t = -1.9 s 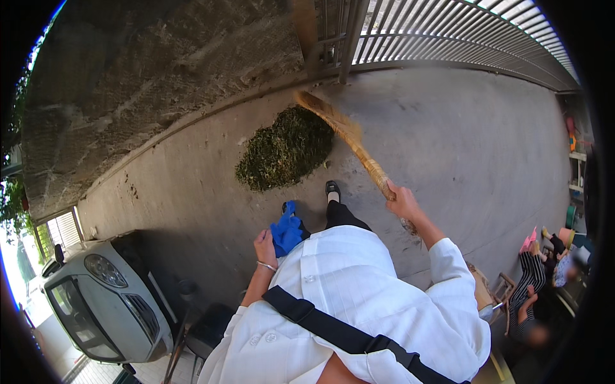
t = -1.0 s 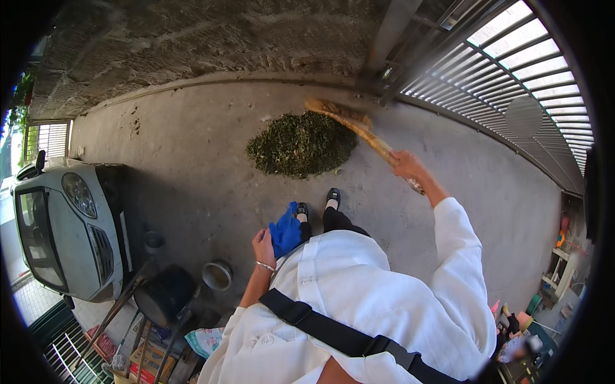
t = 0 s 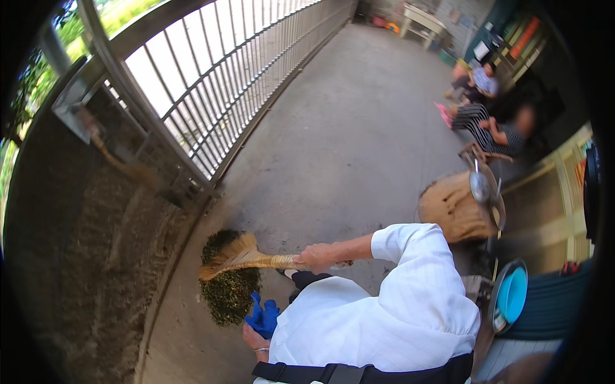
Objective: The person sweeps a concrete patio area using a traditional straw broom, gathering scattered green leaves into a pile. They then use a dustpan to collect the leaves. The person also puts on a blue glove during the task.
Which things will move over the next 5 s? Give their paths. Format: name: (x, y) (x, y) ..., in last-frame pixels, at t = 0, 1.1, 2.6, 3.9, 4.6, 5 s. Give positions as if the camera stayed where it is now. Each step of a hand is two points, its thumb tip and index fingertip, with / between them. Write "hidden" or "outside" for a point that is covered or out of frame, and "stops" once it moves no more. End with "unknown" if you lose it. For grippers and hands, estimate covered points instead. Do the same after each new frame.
straw broom: (264, 260) (330, 304) (380, 357) (438, 348) stops
blue glove: (262, 316) (302, 342) (327, 348) (368, 368) (404, 364) (380, 359)
left hand: (250, 323)/(249, 320) (294, 331)/(296, 338) (332, 335)/(330, 340) (366, 359)/(364, 363) (403, 355)/(407, 349) (378, 349)/(379, 340)
right hand: (315, 268)/(295, 262) (373, 341)/(363, 325) outside (435, 357)/(438, 349) (408, 369)/(408, 359) (390, 358)/(390, 353)

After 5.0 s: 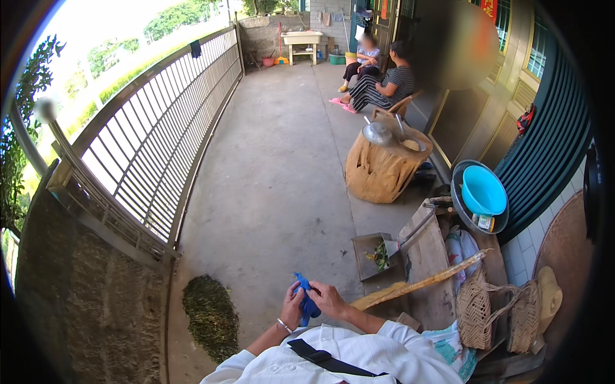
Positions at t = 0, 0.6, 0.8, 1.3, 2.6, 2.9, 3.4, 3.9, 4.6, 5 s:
blue glove: (307, 300) (239, 288) (231, 282) (272, 288) (274, 219) (285, 224) (280, 231) (278, 224) (278, 226) (284, 239)
left hand: (300, 290)/(301, 284) (254, 280)/(258, 274) (242, 279)/(246, 272) (293, 286)/(296, 281) (290, 214)/(290, 205) (296, 215)/(297, 219) (289, 224)/(292, 219) (293, 217)/(296, 215) (290, 216)/(292, 211) (295, 217)/(296, 213)
right hand: (309, 291)/(308, 287) (248, 318)/(238, 313) (249, 301)/(243, 304) (276, 282)/(276, 288) (292, 201)/(284, 208) (291, 198)/(281, 197) (280, 212)/(284, 200) (279, 208)/(286, 186) (276, 217)/(279, 198) unknown

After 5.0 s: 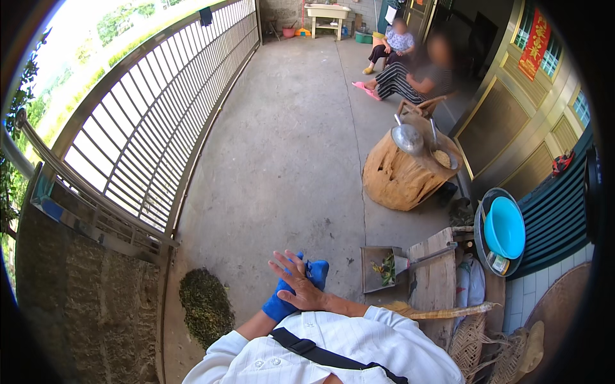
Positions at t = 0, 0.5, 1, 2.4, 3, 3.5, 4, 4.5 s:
straw broom: (432, 314) (432, 314) (432, 314) (432, 314) (424, 310) (415, 316) (356, 308) (265, 345)
blue glove: (290, 291) (292, 284) (300, 277) (282, 297) (290, 318) (285, 337) (247, 371) outside
left hand: (306, 267)/(308, 257) (311, 272)/(312, 264) (321, 270)/(322, 269) (290, 275)/(293, 280) (296, 297)/(301, 295) (300, 324)/(300, 317) (259, 360)/(259, 363) (242, 372)/(253, 374)

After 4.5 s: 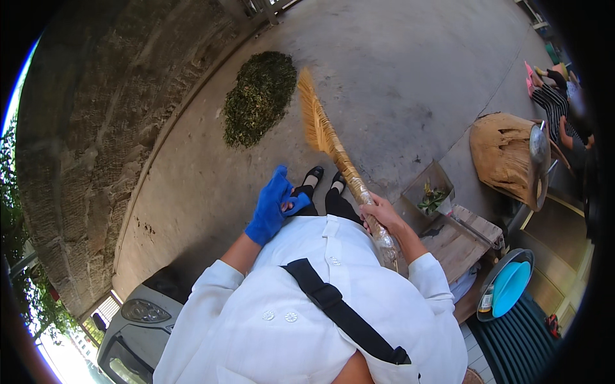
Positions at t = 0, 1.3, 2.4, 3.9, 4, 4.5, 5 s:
straw broom: (346, 167) (292, 151) (318, 152) (395, 236) (395, 238) (416, 268) (428, 264)
blue glove: (272, 204) (247, 219) (244, 207) (309, 193) (309, 192) (332, 196) (363, 216)
left hand: (286, 179)/(293, 190) (250, 192)/(261, 202) (251, 185)/(260, 183) (334, 189)/(334, 190) (333, 187)/(333, 189) (355, 200)/(357, 194) (381, 201)/(378, 209)
right hand: (361, 209)/(360, 198) (318, 168)/(321, 171) (316, 163)/(317, 166) (371, 272)/(386, 264) (374, 278)/(389, 268) (424, 306)/(428, 291) (440, 289)/(448, 279)

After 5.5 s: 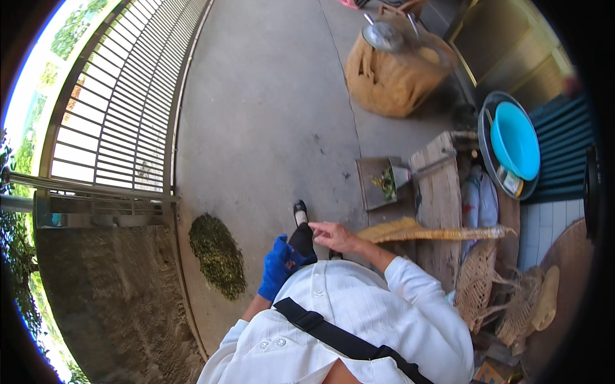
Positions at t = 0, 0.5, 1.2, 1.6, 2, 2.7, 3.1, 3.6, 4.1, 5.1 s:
long-handled metal dustpan: (386, 181) (386, 181) (386, 181) (385, 180) (378, 176) (311, 158) (303, 151) (321, 160) (310, 186) (288, 171)
blue glove: (280, 266) (236, 198) (271, 212) (280, 213) (273, 215) (316, 173) (310, 167) (314, 156) (324, 136) (243, 153)
left hand: (286, 248)/(290, 250) (259, 185)/(249, 184) (296, 195)/(281, 194) (301, 194)/(294, 195) (261, 215)/(257, 218) (311, 153)/(308, 145) (310, 145)/(310, 133) (309, 137)/(310, 132) (301, 140)/(314, 138) (238, 132)/(254, 130)
right hand: (319, 239)/(311, 224) (382, 174)/(383, 162) (447, 158)/(447, 148) (432, 151)/(438, 148) (401, 132)/(414, 132) (320, 117)/(322, 121) (294, 122)/(294, 130) (310, 170)/(324, 136) (355, 129)/(358, 114) (463, 243)/(464, 241)

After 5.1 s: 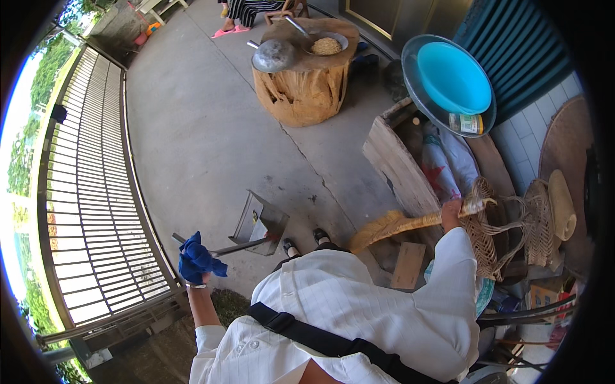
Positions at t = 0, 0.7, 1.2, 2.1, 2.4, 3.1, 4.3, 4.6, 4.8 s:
straw broom: (418, 222) (352, 161) (229, 129) (183, 69) (181, 66) (150, 45) (164, 32) (153, 41) (145, 40)
long-handled metal dustpan: (258, 227) (205, 221) (171, 185) (138, 117) (133, 102) (120, 82) (126, 59) stops
blue glove: (198, 259) (177, 243) (149, 218) (118, 138) (116, 120) (108, 94) (112, 69) stops
left hand: (185, 245)/(196, 235) (168, 237)/(171, 229) (143, 214)/(145, 208) (111, 140)/(115, 138) (111, 121)/(113, 120) (105, 95)/(106, 95) (110, 70)/(111, 69) stops
right hand: (450, 209)/(451, 206) (356, 144)/(358, 142) (257, 135)/(268, 135) (183, 75)/(187, 75) (177, 68)/(180, 69) (150, 48)/(152, 49) (159, 37)/(164, 35) (150, 46)/(154, 45) (143, 42)/(146, 42)

